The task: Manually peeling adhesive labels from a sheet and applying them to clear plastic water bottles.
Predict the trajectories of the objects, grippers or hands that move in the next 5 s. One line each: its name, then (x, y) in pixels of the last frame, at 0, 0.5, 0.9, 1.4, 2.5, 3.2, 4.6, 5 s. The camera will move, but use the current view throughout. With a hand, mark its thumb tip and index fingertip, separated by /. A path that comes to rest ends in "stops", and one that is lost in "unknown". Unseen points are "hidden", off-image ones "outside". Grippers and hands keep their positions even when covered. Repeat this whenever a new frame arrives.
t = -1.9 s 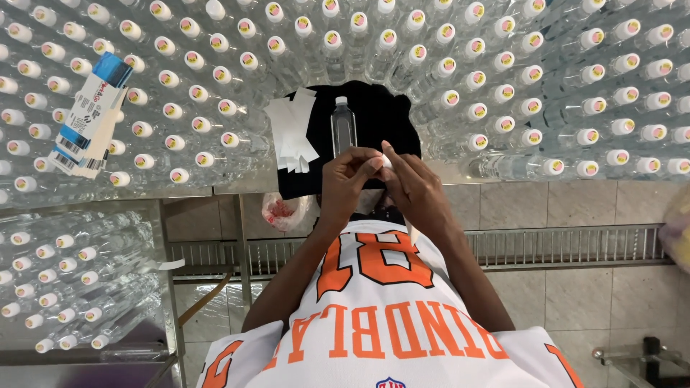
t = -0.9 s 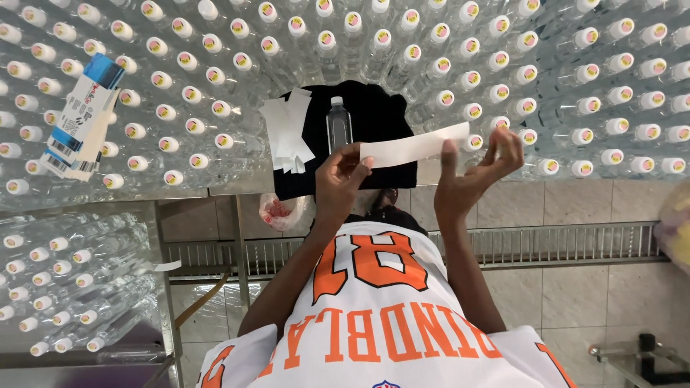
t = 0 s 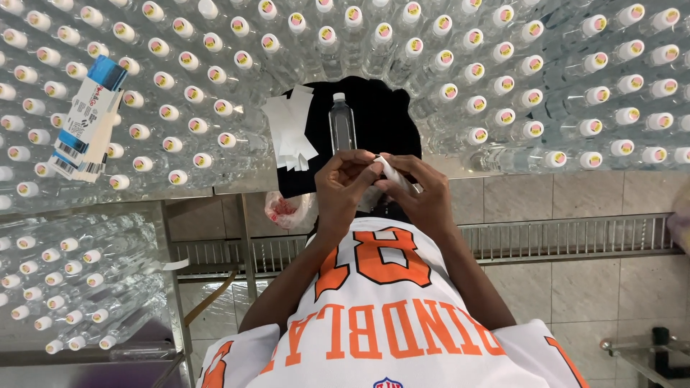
blue and white adhesive label: (395, 175) (395, 170) (404, 174) (381, 151) (352, 157) (389, 147) (387, 179) (392, 180)
white label backing strip: (395, 175) (395, 170) (404, 174) (381, 151) hidden (384, 149) (387, 179) (392, 180)
left hand: (378, 164)/(372, 155) (386, 168)/(380, 159) (384, 166)/(382, 157) (382, 160)/(384, 154) (395, 169)/(396, 159) (367, 150)/(370, 148) (383, 159)/(395, 152) (384, 163)/(398, 157)
right hand: (372, 180)/(383, 156) (389, 172)/(388, 161) (391, 167)/(390, 156) (389, 166)/(390, 155) (403, 165)/(398, 157) (403, 154)/(397, 158) (397, 160)/(399, 154) (403, 158)/(401, 160)

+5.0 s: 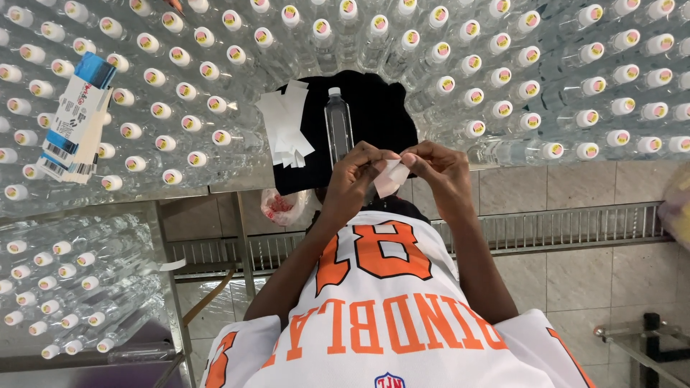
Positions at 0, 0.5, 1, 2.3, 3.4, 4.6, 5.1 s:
blue and white adhesive label: (391, 177) (380, 162) (383, 176) (392, 176) (510, 159) (337, 145) (350, 170)
white label backing strip: (391, 177) (380, 162) (383, 176) (386, 163) (293, 145) hidden hidden
left hand: (383, 160)/(397, 154) (372, 146)/(367, 128) (385, 167)/(374, 132) (370, 141)/(389, 143) (277, 124)/(284, 123) (323, 145)/(315, 148) (334, 172)/(322, 128)
right hand: (402, 155)/(400, 157) (428, 155)/(426, 142) (398, 164)/(397, 159) (399, 166)/(394, 162) (533, 173)/(537, 161) (392, 152)/(391, 145) (359, 168)/(363, 157)

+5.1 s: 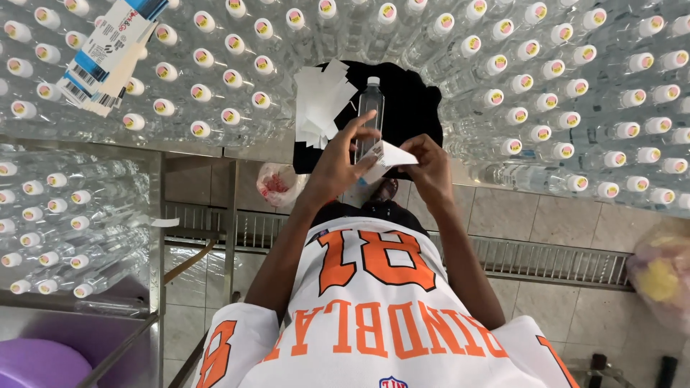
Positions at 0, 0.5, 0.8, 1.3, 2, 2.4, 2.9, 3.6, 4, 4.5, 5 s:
clear plastic water bottle: (371, 116) (371, 116) (371, 116) (371, 116) (371, 116) (371, 116) (371, 116) (374, 140) (396, 138) (417, 140) (545, 175)
blue and white adhesive label: (388, 160) (368, 146) (364, 147) (368, 148) (367, 148) (366, 149) (366, 146) (398, 161) (403, 175) (424, 181) (490, 145)
left hand: (373, 158)/(373, 111) (364, 154)/(360, 156) (353, 147)/(353, 151) (357, 148)/(354, 154) (356, 149)/(353, 155) (356, 153)/(351, 160) (357, 151)/(351, 153) (380, 116)/(365, 110) (407, 110)/(383, 104) (450, 130)/(426, 107) (476, 190)/(497, 170)
right hand: (395, 160)/(402, 149) (383, 154)/(382, 158) (380, 151)/(382, 154) (381, 148)/(383, 154) (380, 148)/(383, 157) (375, 147)/(378, 153) (365, 148)/(400, 147) (395, 176)/(441, 149) (401, 171)/(433, 136) (431, 184)/(455, 144) (536, 171)/(561, 160)

